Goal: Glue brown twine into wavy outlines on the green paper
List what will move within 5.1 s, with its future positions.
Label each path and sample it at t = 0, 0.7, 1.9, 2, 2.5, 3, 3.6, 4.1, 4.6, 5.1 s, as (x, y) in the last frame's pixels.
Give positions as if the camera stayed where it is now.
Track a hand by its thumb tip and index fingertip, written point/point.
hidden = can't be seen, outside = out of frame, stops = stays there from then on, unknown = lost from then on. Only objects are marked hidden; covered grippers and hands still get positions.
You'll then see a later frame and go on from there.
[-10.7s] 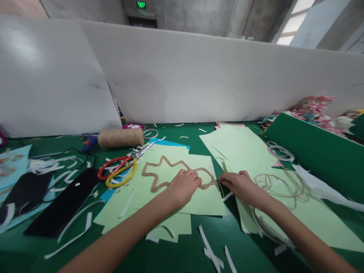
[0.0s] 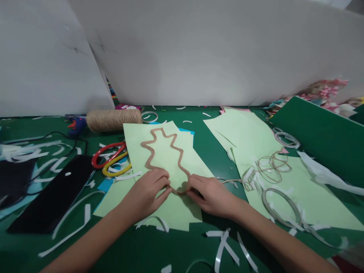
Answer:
left hand: (170, 187)/(171, 186) (170, 187)/(170, 188) (170, 195)/(180, 193) (170, 196)/(181, 193) (171, 198)/(187, 192) (179, 197)/(187, 192) (179, 196)/(189, 188) (184, 184)/(190, 184) (188, 182)/(188, 184) (182, 191)/(182, 193)
right hand: (190, 191)/(190, 194) (188, 191)/(181, 192) (191, 191)/(184, 194) (193, 190)/(185, 193) (197, 181)/(192, 184) (194, 175)/(192, 179) (192, 173)/(192, 176) (192, 173)/(192, 173) (193, 173)/(192, 173) (202, 182)/(200, 187)

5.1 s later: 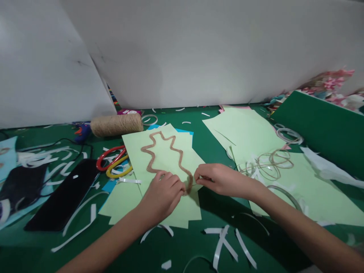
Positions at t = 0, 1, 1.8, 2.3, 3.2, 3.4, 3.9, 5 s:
light green paper sheet with wavy twine outline: (166, 163) (166, 163) (166, 163) (165, 161) (172, 168) (174, 172) (172, 173) (167, 174)
left hand: (181, 190)/(182, 192) (182, 191)/(188, 190) (177, 192)/(190, 185) (178, 196)/(189, 181) (175, 204)/(185, 193) (159, 207)/(174, 199) (156, 213)/(163, 196) (165, 193)/(166, 195)
right hand: (199, 180)/(198, 186) (193, 170)/(192, 173) (192, 168)/(189, 170) (189, 168)/(187, 170) (196, 176)/(188, 171) (199, 183)/(191, 179) (193, 196)/(185, 193) (176, 174)/(177, 176)

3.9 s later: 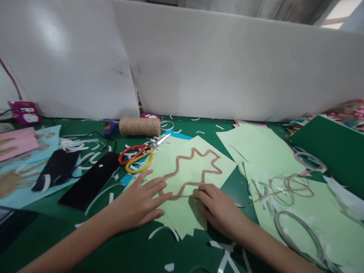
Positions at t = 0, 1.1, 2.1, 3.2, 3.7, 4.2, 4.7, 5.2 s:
light green paper sheet with wavy twine outline: (184, 177) (179, 176) (180, 176) (189, 174) (191, 171) (191, 169) stops
loose strand of brown twine: (282, 190) (278, 187) (278, 188) (280, 187) (282, 187) (284, 187) (286, 184) (285, 182)
left hand: (166, 211)/(174, 196) (175, 194)/(176, 197) (182, 197)/(184, 185) (187, 180)/(184, 180) (185, 182)/(191, 182) (186, 183)/(198, 181) (186, 182)/(201, 181) (183, 182)/(201, 181)
right hand: (202, 203)/(193, 199) (186, 179)/(187, 181) (191, 179)/(193, 181) (199, 180)/(197, 183) (205, 180)/(202, 184) (207, 179)/(202, 183) (210, 173)/(209, 176) (205, 165)/(204, 169)

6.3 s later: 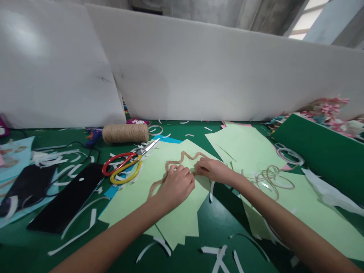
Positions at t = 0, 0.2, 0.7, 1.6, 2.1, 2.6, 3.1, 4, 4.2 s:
light green paper sheet with wavy twine outline: (181, 172) (181, 172) (182, 172) (179, 179) (170, 189) stops
left hand: (194, 180)/(191, 184) (193, 181)/(191, 180) (193, 181)/(196, 175) (191, 188)/(190, 186) (191, 199)/(197, 198) (190, 203)/(202, 198) (197, 205)/(204, 200) (196, 210)/(205, 199) (196, 213)/(205, 200)
right hand: (200, 170)/(199, 174) (202, 170)/(199, 173) (206, 173)/(198, 174) (210, 185)/(200, 186) (213, 203)/(200, 201) (217, 203)/(204, 201) (214, 193)/(213, 197) (204, 186)/(202, 191) (204, 186)/(203, 190)

